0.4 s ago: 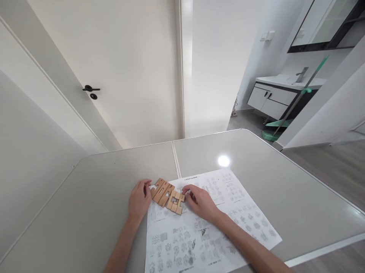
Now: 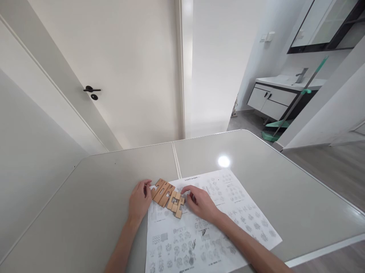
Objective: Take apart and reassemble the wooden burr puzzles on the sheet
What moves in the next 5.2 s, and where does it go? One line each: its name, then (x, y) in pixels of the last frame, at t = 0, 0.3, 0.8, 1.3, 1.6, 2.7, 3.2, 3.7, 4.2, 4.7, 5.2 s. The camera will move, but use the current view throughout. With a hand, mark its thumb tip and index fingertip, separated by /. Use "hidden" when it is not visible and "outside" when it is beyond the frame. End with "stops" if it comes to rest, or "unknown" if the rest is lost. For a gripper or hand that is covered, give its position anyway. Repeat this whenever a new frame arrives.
dark wooden burr puzzle: (163, 192) (163, 192) (163, 192) (163, 192) (164, 189) (165, 184) (166, 182) (187, 175) (214, 213) (193, 202) (200, 216)
left hand: (149, 185)/(152, 183) (149, 185)/(153, 183) (150, 185)/(153, 184) (156, 190)/(155, 186) (165, 192)/(160, 184) (167, 188)/(160, 181) (166, 186)/(160, 179) (186, 182)/(181, 174) (213, 218)/(210, 208) (194, 207)/(188, 200) (190, 207)/(192, 205)
right hand: (189, 197)/(183, 195) (186, 200)/(181, 199) (183, 200)/(180, 197) (211, 207)/(206, 203) (233, 220)/(228, 217) (234, 221)/(228, 216) (236, 219)/(229, 217) (234, 221)/(229, 217) (234, 220)/(228, 217) (234, 221)/(228, 218) (208, 235)/(207, 205)

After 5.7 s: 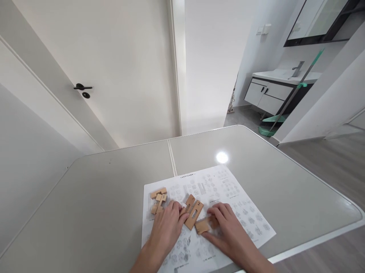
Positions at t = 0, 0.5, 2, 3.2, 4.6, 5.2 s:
dark wooden burr puzzle: (194, 214) (194, 210) (180, 181) (181, 182) (182, 182) (190, 192)
left hand: (185, 211)/(182, 216) (185, 205)/(184, 205) (177, 184)/(178, 178) (179, 188)/(182, 174) (183, 192)/(184, 177) (181, 188)/(188, 184)
right hand: (208, 231)/(206, 217) (216, 221)/(218, 220) (190, 185)/(185, 185) (189, 186)/(182, 189) (188, 185)/(184, 191) (190, 190)/(192, 202)

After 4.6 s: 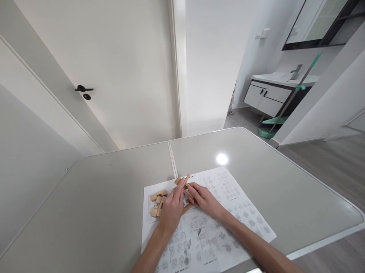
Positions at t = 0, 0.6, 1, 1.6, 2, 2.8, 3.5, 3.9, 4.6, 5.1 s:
dark wooden burr puzzle: (183, 184) (190, 194) (181, 194) (182, 194) (187, 196) (184, 199) (182, 203) (191, 182) (193, 177) (191, 182)
left hand: (184, 193)/(185, 178) (182, 189)/(189, 186) (173, 184)/(179, 188) (175, 185)/(179, 187) (180, 187)/(184, 190) (179, 186)/(183, 193) (179, 188)/(187, 189) (167, 181)/(185, 176) (187, 191)/(183, 177) (184, 188)/(188, 185)
right hand: (189, 187)/(185, 193) (191, 191)/(193, 204) (186, 214)/(188, 203) (200, 180)/(196, 179) (196, 187)/(193, 185) (192, 192)/(192, 191) (189, 201)/(189, 202) (198, 182)/(198, 188) (199, 181)/(200, 187) (197, 187)/(196, 193)

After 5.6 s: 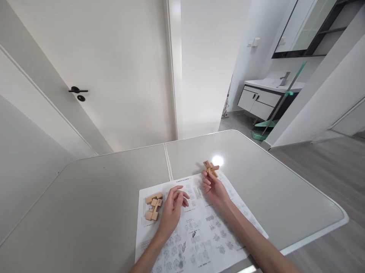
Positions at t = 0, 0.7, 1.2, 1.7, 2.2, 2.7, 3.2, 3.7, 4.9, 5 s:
light wooden burr puzzle: (153, 206) (154, 207) (178, 211) (175, 197) (175, 192) (176, 189) (177, 200) (178, 201) (178, 205) (178, 205)
left hand: (183, 193)/(185, 189) (150, 204)/(151, 204) (174, 201)/(175, 194) (170, 205)/(174, 191) (163, 188)/(167, 186) (173, 195)/(172, 183) (185, 210)/(180, 189) (179, 203)/(182, 190) (178, 201)/(184, 192) (177, 200)/(184, 192)
right hand: (207, 171)/(208, 172) (183, 196)/(185, 199) (180, 224)/(176, 200) (187, 197)/(185, 194) (192, 182)/(189, 188) (191, 185)/(185, 188) (182, 199)/(180, 198) (183, 196)/(187, 199) (182, 195)/(187, 201) (182, 196)/(186, 201)

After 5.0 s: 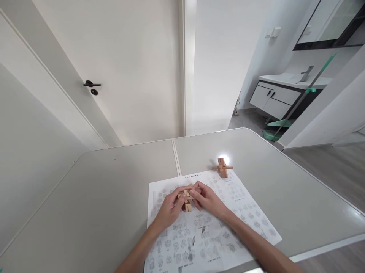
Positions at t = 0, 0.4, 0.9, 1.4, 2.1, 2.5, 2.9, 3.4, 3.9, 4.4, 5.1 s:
light wooden burr puzzle: (187, 199) (187, 200) (187, 198) (187, 198) (177, 186) (182, 189) (182, 190) (185, 192) (184, 195) (185, 191) (212, 170)
left hand: (186, 194)/(192, 187) (185, 195)/(193, 191) (197, 213)/(193, 188) (195, 212)/(193, 188) (182, 191)/(175, 178) (189, 199)/(182, 180) (190, 197)/(183, 180) (192, 203)/(188, 183) (193, 207)/(189, 186) (189, 200)/(185, 179) (184, 189)/(185, 191)
right hand: (191, 191)/(194, 196) (191, 191)/(194, 198) (191, 187)/(194, 195) (191, 187)/(194, 196) (191, 190)/(190, 188) (192, 190)/(186, 187) (191, 188)/(184, 187) (189, 194)/(184, 189) (190, 193)/(188, 193) (192, 183)/(195, 197) (190, 190)/(192, 195)

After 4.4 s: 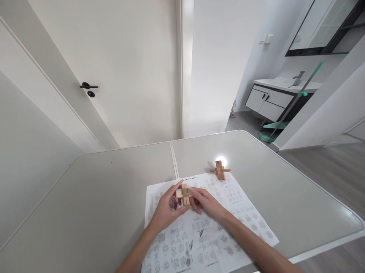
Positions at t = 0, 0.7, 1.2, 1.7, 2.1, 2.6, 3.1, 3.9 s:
dark wooden burr puzzle: (220, 170) (220, 170) (220, 170) (220, 170) (220, 170) (221, 167) (224, 168) (185, 194)
light wooden burr puzzle: (184, 195) (210, 173) stops
left hand: (187, 203)/(183, 182) (182, 193)/(183, 194) (182, 193)/(184, 195) (182, 194)/(184, 195) (182, 193)/(184, 196) (181, 194)/(183, 196) (182, 193)/(183, 196) (192, 216)/(185, 183)
right hand: (191, 187)/(194, 201) (189, 193)/(190, 199) (189, 193)/(190, 199) (191, 191)/(191, 197) (206, 174)/(207, 187) (221, 167)/(218, 178) (220, 167)/(215, 175) (187, 203)/(190, 212)

